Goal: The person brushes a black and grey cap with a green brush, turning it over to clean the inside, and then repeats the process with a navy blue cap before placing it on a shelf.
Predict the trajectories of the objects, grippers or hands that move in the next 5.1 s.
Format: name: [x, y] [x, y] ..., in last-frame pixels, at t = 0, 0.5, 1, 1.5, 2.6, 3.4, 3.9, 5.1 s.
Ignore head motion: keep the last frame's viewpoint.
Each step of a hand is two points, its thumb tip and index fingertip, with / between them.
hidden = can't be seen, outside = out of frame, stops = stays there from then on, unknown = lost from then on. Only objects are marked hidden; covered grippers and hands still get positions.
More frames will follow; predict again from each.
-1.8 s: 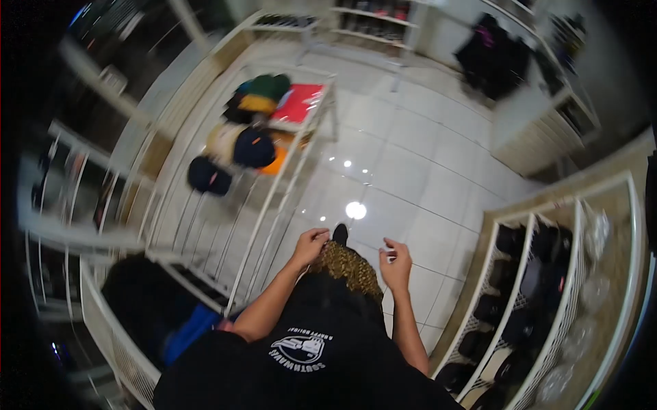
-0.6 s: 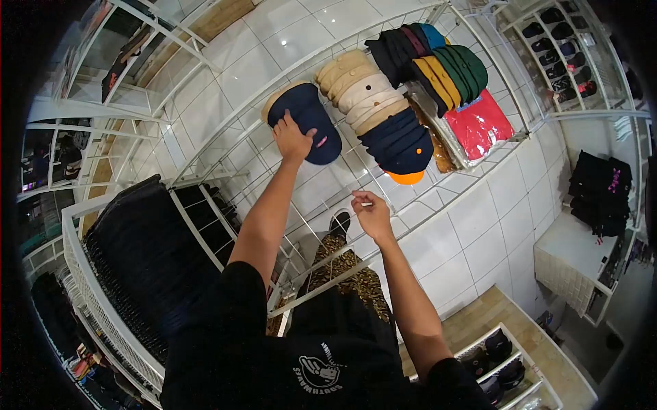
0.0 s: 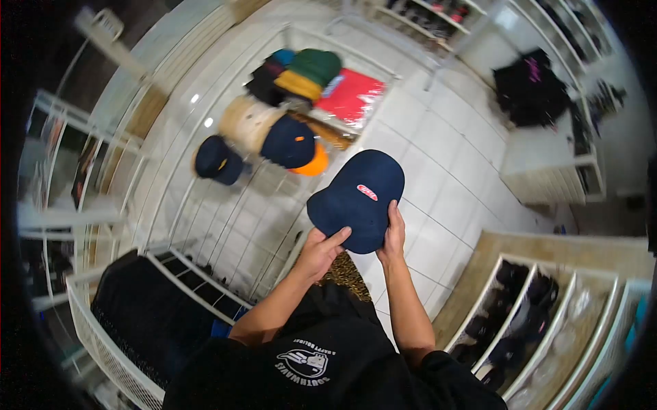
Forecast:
navy blue cap with red logo: [358, 201] [518, 364] [524, 404] outside [503, 407] [496, 406] [493, 400] [494, 398]
green cleaning brush: hidden outside outside outside [516, 388] [504, 390] [499, 387] [504, 382]
left hand: [346, 223]/[349, 207] [506, 333]/[505, 328] [530, 374]/[525, 377] [531, 398]/[528, 399] [522, 373]/[509, 375] [501, 375]/[497, 376] [498, 368]/[495, 370] [498, 367]/[497, 367]
right hand: [397, 197]/[379, 192] [510, 345]/[506, 342] [520, 405]/[523, 406] outside [506, 390]/[527, 384] [494, 392]/[516, 387] [489, 389]/[511, 384] [495, 384]/[517, 379]

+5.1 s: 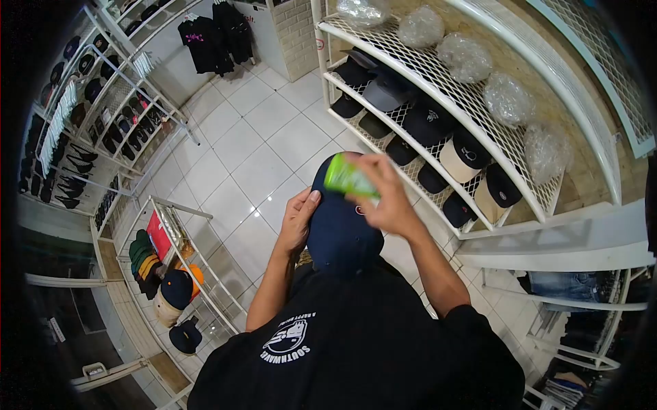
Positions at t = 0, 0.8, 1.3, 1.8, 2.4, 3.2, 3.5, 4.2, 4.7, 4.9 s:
navy blue cap with red logo: [345, 215] [334, 210] [335, 217] [332, 215] [345, 218] [283, 247] [224, 275] [183, 315] stops
green cleaning brush: [351, 177] [361, 175] [351, 174] [354, 162] [360, 168] [273, 218] [193, 244] [168, 289] [170, 276] [165, 268]
left hand: [315, 190]/[332, 185] [298, 187]/[316, 182] [308, 193]/[323, 188] [299, 194]/[316, 186] [313, 203]/[314, 185] [257, 229]/[255, 209] [198, 261]/[196, 247] [164, 301]/[162, 290] stops
right hand: [354, 193]/[348, 152] [357, 192]/[366, 151] [352, 188]/[351, 150] [346, 179]/[347, 142] [360, 176]/[357, 145] [284, 227]/[256, 196] [204, 251]/[175, 227] [180, 295]/[152, 276] [177, 284]/[156, 261] [169, 279]/[154, 250]

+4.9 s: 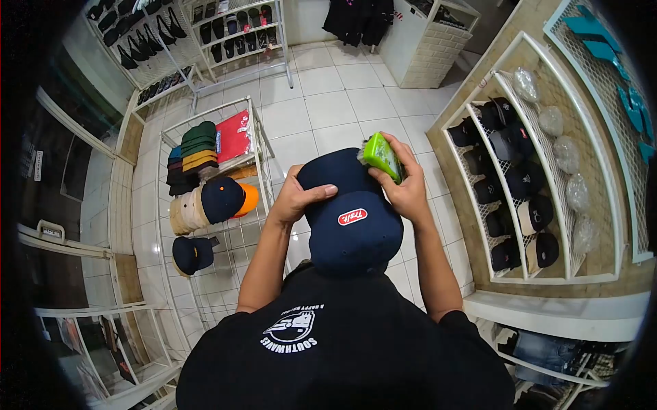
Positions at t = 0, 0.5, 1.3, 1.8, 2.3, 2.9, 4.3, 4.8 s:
navy blue cap with red logo: [351, 213] [339, 212] [338, 204] [354, 220] [351, 223] [344, 221] [332, 222] [343, 223]
green cleaning brush: [381, 158] [379, 171] [378, 175] [386, 166] [378, 176] [382, 179] [363, 193] [380, 171]
left hand: [333, 186]/[335, 175] [316, 188]/[320, 167] [317, 175]/[318, 151] [341, 189]/[343, 172] [341, 190]/[341, 175] [332, 193]/[334, 174] [335, 190]/[338, 177] [328, 186]/[328, 168]
right hand: [371, 170]/[382, 133] [371, 184]/[375, 149] [372, 190]/[376, 152] [376, 179]/[385, 142] [371, 187]/[373, 147] [373, 193]/[381, 155] [360, 207]/[355, 171] [370, 184]/[380, 150]

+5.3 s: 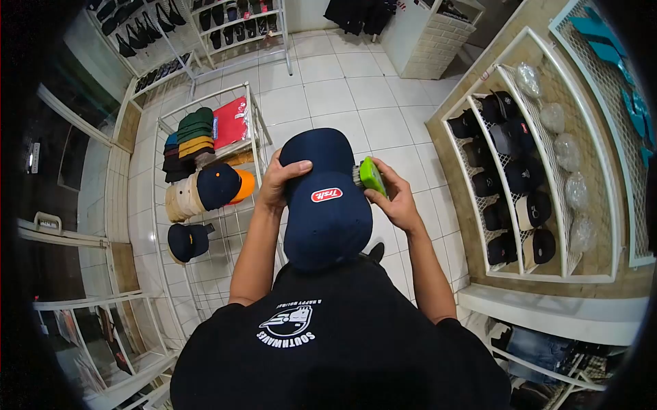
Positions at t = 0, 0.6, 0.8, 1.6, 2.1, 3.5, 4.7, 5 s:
navy blue cap with red logo: [326, 200] [358, 182] [338, 198] [284, 213] [300, 213] [298, 204] [305, 211] [289, 179]
green cleaning brush: [372, 177] [409, 173] [377, 175] [312, 162] [328, 171] [324, 194] [338, 170] [344, 194]
left hand: [308, 160]/[314, 145] [331, 193]/[332, 179] [303, 198]/[323, 181] [282, 205]/[285, 188] [283, 194]/[300, 189] [283, 165]/[304, 174] [272, 176]/[297, 172] [271, 162]/[277, 150]
right hand: [363, 187]/[370, 154] [417, 166]/[403, 149] [380, 182]/[366, 153] [309, 169]/[306, 138] [323, 179]/[323, 150] [328, 204]/[320, 172] [333, 173]/[337, 150] [345, 186]/[336, 173]

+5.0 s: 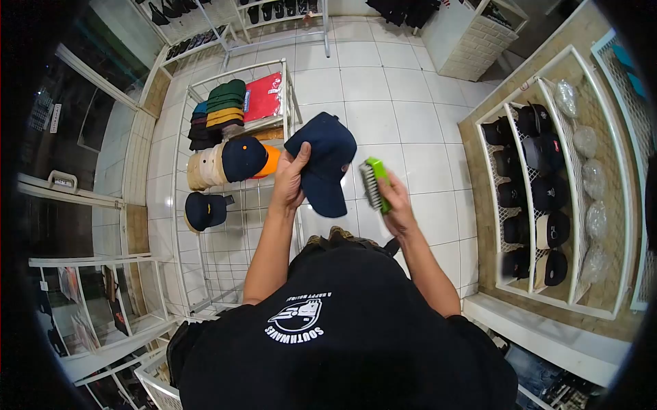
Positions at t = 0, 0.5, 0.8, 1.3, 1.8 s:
navy blue cap with red logo: [322, 161] [339, 160] [342, 165] [349, 184] [352, 189]
green cleaning brush: [376, 184] [386, 176] [367, 169] [358, 166] [361, 162]
left hand: [307, 141]/[313, 130] [323, 164]/[325, 148] [341, 164]/[347, 156] [349, 179]/[358, 171] [349, 180]/[356, 169]
right hand: [378, 176]/[371, 162] [384, 170]/[383, 154] [358, 178]/[373, 144] [355, 176]/[355, 142] [357, 169]/[361, 135]

